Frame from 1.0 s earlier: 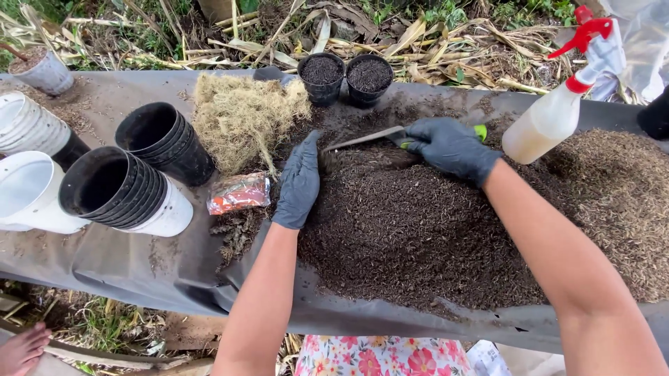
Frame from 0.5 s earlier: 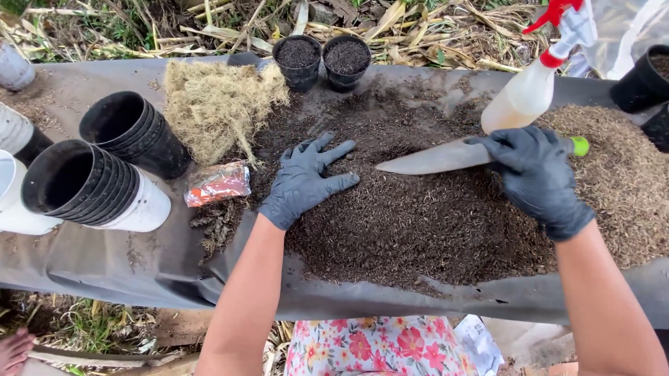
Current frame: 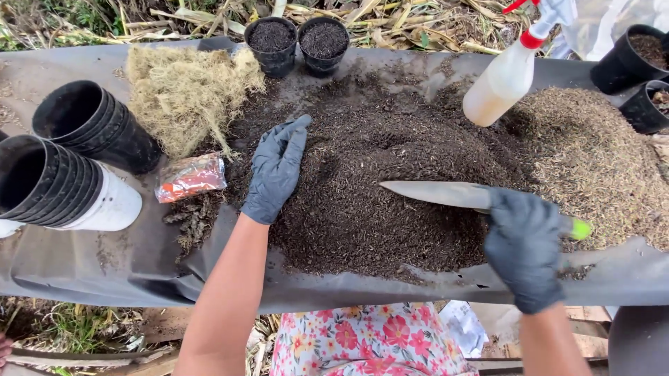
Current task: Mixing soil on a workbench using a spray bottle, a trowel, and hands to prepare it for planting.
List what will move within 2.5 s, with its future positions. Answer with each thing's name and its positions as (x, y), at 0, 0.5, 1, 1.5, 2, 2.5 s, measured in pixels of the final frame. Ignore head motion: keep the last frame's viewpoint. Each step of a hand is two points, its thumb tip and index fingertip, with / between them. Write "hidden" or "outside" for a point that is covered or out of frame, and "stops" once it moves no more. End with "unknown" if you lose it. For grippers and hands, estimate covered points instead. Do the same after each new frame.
metal trowel with green handle: (481, 198) (479, 179) (446, 280) (454, 201) (558, 191) (528, 189)
right hand: (508, 223)/(497, 198) (495, 201)/(494, 182) (474, 298)/(455, 261) (469, 214)/(461, 195) (556, 216)/(576, 202) (522, 199)/(530, 211)

